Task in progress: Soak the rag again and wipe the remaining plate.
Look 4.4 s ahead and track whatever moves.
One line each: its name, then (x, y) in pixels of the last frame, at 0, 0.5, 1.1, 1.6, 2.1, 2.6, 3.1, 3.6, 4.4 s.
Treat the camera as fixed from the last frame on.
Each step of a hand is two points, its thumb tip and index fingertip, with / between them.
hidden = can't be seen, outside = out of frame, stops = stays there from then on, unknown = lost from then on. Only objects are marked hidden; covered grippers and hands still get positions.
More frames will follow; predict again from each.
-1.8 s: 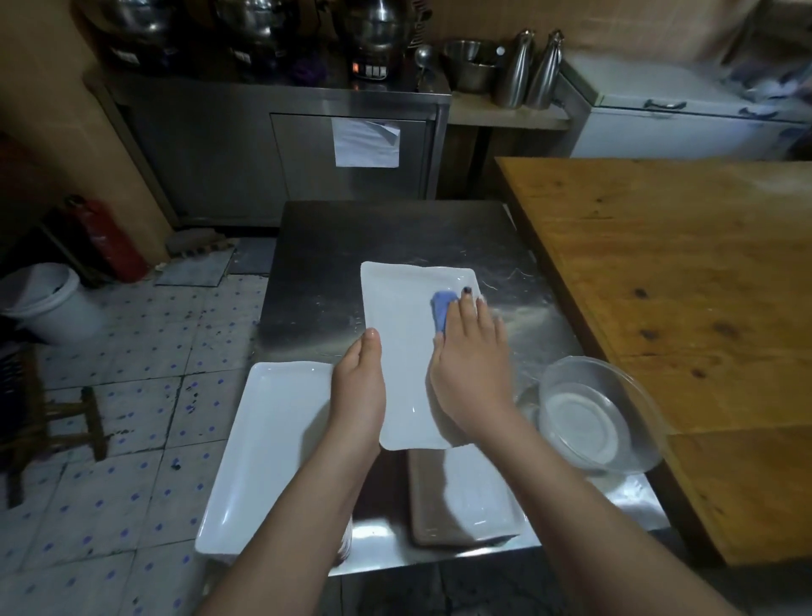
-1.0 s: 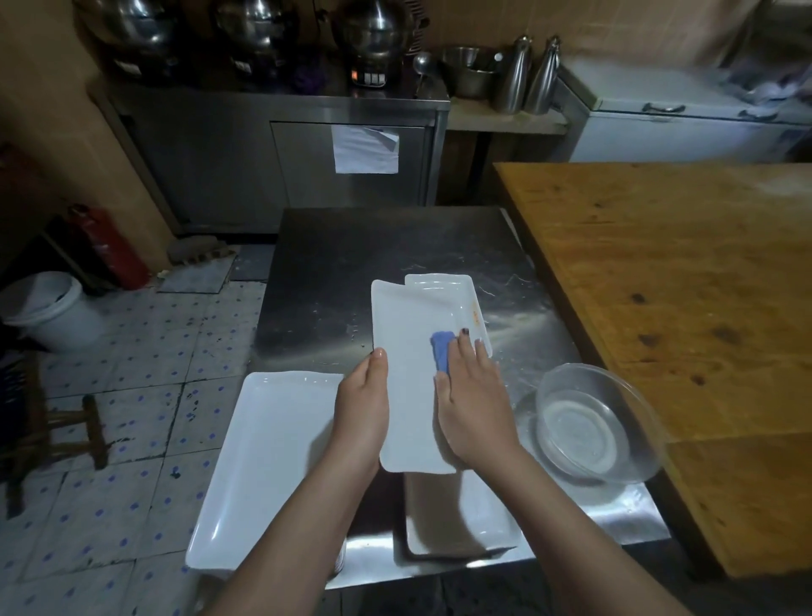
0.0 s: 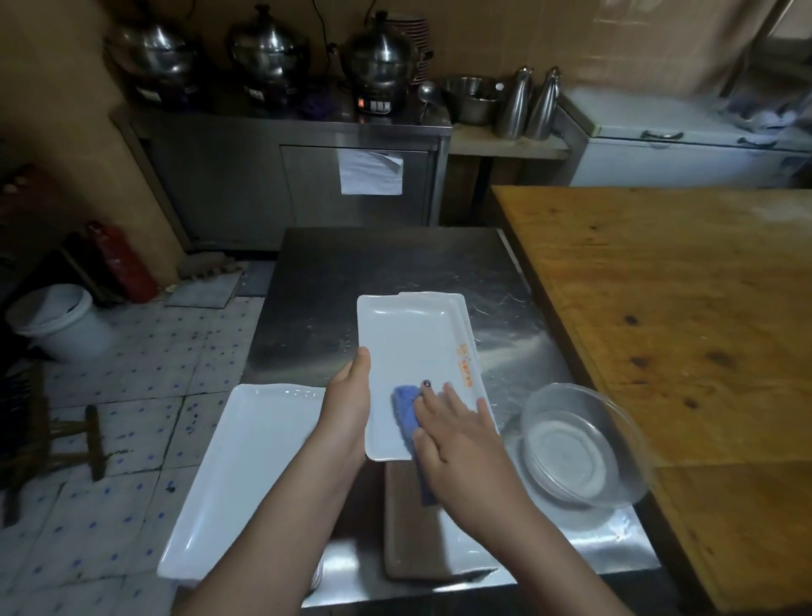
blue rag: (410, 420) (491, 377) (538, 414) (524, 440) (497, 431) (474, 374) (455, 344) (469, 339) (531, 354)
white rectangular plate: (417, 378) (465, 409) (452, 469) (427, 472) (427, 481) (432, 496) stops
white rectangular plate: (443, 330) (443, 330) (443, 330) (443, 330) (443, 330) (443, 330) (431, 328) (418, 316) (461, 322)
left hand: (360, 342)/(387, 359) (410, 362)/(438, 383) (413, 441)/(431, 452) (388, 445)/(385, 457) (396, 463)/(391, 452) (386, 355)/(377, 360) (414, 336)/(398, 335) (385, 320)/(384, 323) (416, 319)/(410, 320)
right hand: (418, 421)/(406, 386) (493, 373)/(492, 340) (541, 388)/(541, 363) (524, 409)/(521, 390) (497, 407)/(492, 385) (476, 350)/(483, 338) (457, 324)/(462, 315) (473, 320)/(478, 314) (538, 323)/(541, 315)

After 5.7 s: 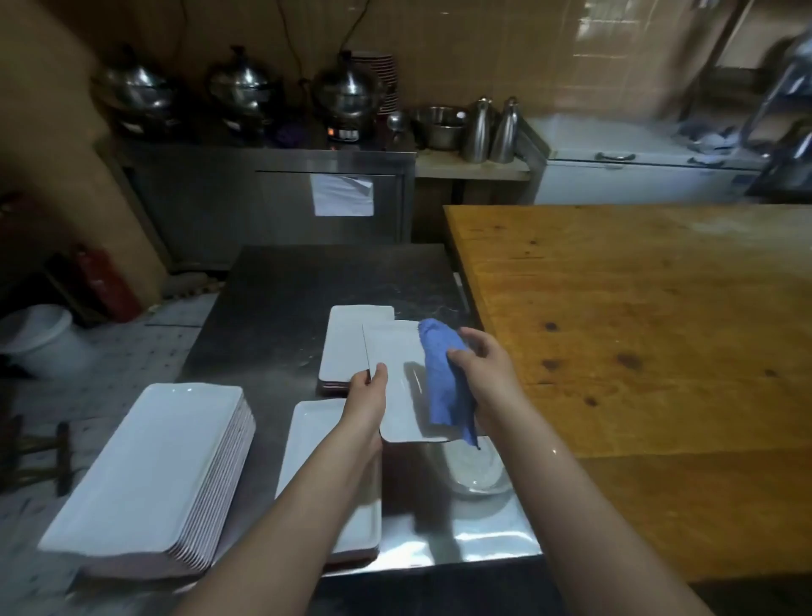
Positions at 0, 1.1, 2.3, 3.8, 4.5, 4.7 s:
blue rag: (445, 376) (310, 365) (264, 362) (329, 366) (254, 359) (244, 378)
white rectangular plate: (410, 381) (314, 386) (305, 398) (299, 373) (307, 374) (304, 367)
left hand: (381, 362)/(385, 369) (247, 359)/(269, 361) (241, 359)/(255, 358) (234, 344)/(254, 351) (240, 348)/(259, 350) (232, 342)/(254, 350)
right hand: (450, 344)/(458, 325) (302, 357)/(316, 320) (260, 366)/(266, 329) (324, 358)/(338, 328) (248, 376)/(259, 348) (243, 392)/(246, 360)

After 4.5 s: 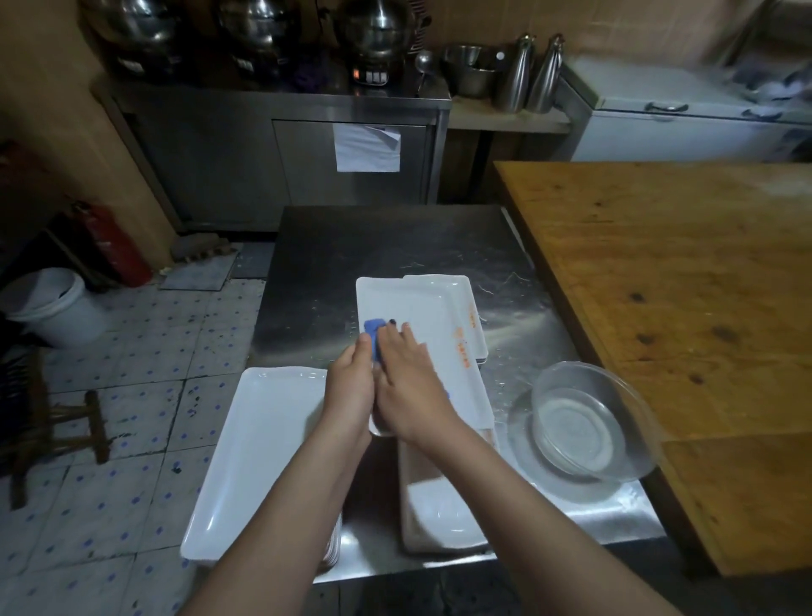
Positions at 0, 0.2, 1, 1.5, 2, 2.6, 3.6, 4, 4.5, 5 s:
blue rag: (377, 342) (376, 365) (452, 348) (420, 361) (527, 334) (537, 438) (485, 357) (470, 334) (486, 330) (547, 324)
white rectangular plate: (421, 356) (419, 349) (435, 367) (454, 372) (461, 400) (446, 456) (447, 473) stops
white rectangular plate: (457, 314) (457, 314) (457, 314) (457, 314) (457, 314) (457, 314) (457, 314) (442, 294) (435, 276) (498, 280)
left hand: (365, 330)/(386, 332) (358, 324)/(383, 333) (385, 333)/(410, 344) (394, 348)/(419, 354) (429, 378)/(432, 378) (413, 434)/(422, 442) (410, 334)/(393, 342) (410, 317)/(404, 319) (392, 296)/(392, 298) (427, 287)/(426, 289)
right hand: (378, 362)/(376, 329) (382, 382)/(372, 344) (456, 361)/(461, 325) (432, 377)/(431, 335) (527, 348)/(535, 320) (539, 412)/(535, 391) (483, 333)/(483, 335) (467, 317)/(474, 317) (487, 312)/(496, 312) (554, 304)/(546, 302)

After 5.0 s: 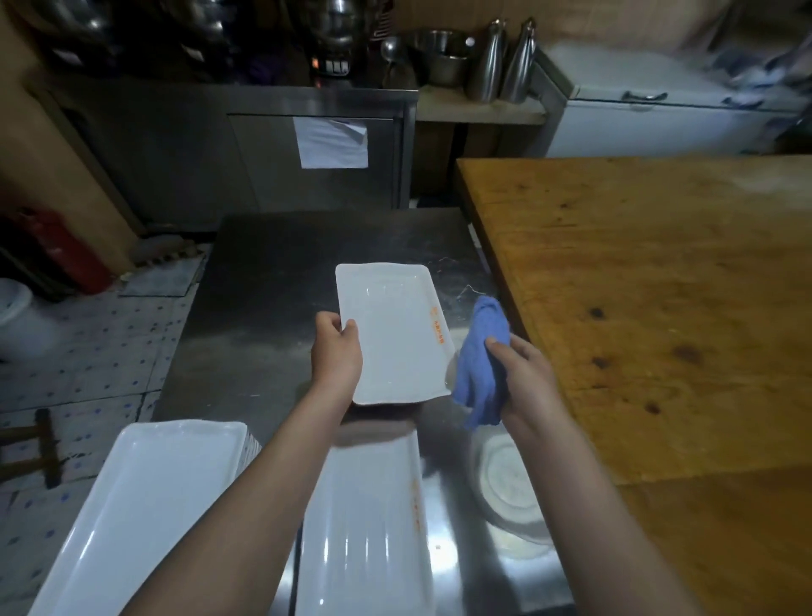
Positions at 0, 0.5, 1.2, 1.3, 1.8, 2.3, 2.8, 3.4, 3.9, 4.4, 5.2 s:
blue rag: (481, 362) (597, 417) (561, 418) (513, 413) (336, 423) (303, 397) (282, 386) (349, 388) (365, 418) (382, 373) (350, 369)
white rectangular plate: (395, 333) (569, 382) (503, 422) (464, 427) (334, 442) (297, 483) (257, 488) (214, 503) (222, 505) (253, 513) (242, 517)
left hand: (345, 320)/(345, 323) (494, 341)/(486, 333) (433, 372)/(436, 372) (406, 376)/(415, 377) (298, 381)/(323, 383) (258, 387)/(294, 398) (243, 381)/(280, 397) (239, 395)/(269, 410) (241, 396)/(274, 415) (267, 403)/(300, 427) (255, 407)/(284, 429)
right hand: (486, 340)/(481, 335) (604, 392)/(599, 378) (567, 385)/(561, 379) (514, 378)/(512, 367) (336, 394)/(347, 344) (288, 375)/(291, 325) (276, 381)/(273, 328) (344, 402)/(362, 350) (363, 416)/(380, 365) (374, 385)/(395, 344) (343, 374)/(365, 330)

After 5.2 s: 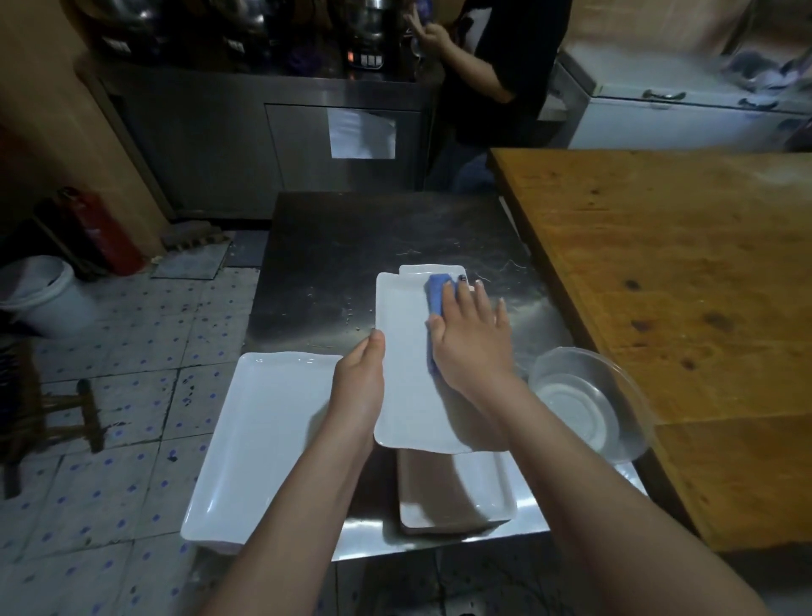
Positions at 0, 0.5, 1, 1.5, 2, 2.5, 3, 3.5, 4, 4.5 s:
blue rag: (436, 309) (381, 324) (438, 383) (458, 385) (478, 335) (522, 381) (528, 418) (525, 414) (489, 352) (465, 324)
white rectangular plate: (434, 362) (431, 335) (427, 334) (435, 347) (442, 383) (438, 429) (445, 435) (441, 440) (446, 448) (446, 448)
white rectangular plate: (431, 271) (431, 271) (431, 271) (431, 271) (431, 271) (431, 271) (431, 271) (431, 271) (431, 271) (436, 307)
left hand: (376, 325)/(403, 342) (370, 305)/(397, 314) (370, 299)/(395, 306) (376, 307)/(403, 324) (385, 340)/(414, 358) (390, 392)/(396, 412) (399, 412)/(404, 445) (396, 420)/(399, 418) (400, 321)/(408, 332) (415, 314)/(403, 316)
right hand: (434, 311)/(448, 277) (381, 342)/(386, 299) (446, 383)/(443, 340) (457, 392)/(458, 349) (473, 322)/(489, 301) (517, 358)/(528, 355) (520, 394)/(530, 384) (520, 392)/(523, 380) (481, 336)/(483, 330) (460, 310)/(465, 307)

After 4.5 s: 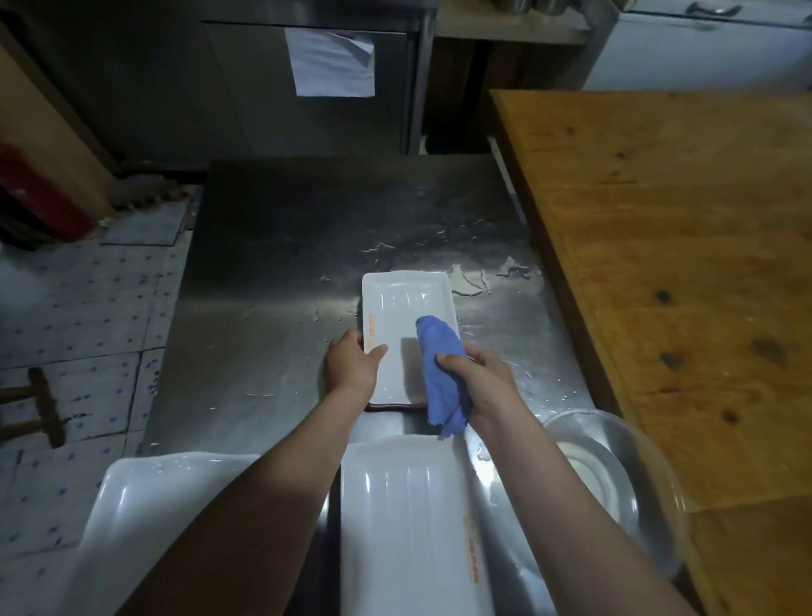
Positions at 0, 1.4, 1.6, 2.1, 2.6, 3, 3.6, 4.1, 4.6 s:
blue rag: (443, 373) (650, 457) (698, 495) (757, 555) (509, 559) (371, 560) (352, 457) (344, 405) (400, 393)
white rectangular plate: (409, 338) (569, 375) (630, 405) (595, 425) (492, 475) (428, 494) (364, 529) (352, 539) (370, 558)
left hand: (381, 344)/(367, 342) (514, 359)/(510, 353) (580, 394)/(574, 384) (552, 429)/(544, 413) (431, 469)/(442, 456) (320, 486)/(367, 450) (263, 498)/(294, 460) (250, 513)/(271, 453) (285, 515)/(302, 485)
right hand: (436, 356)/(444, 347) (657, 438)/(652, 415) (710, 477)/(697, 450) (764, 523)/(772, 520) (508, 522)/(512, 471) (372, 541)/(352, 452) (332, 463)/(361, 381) (339, 437)/(353, 360) (396, 424)/(419, 357)

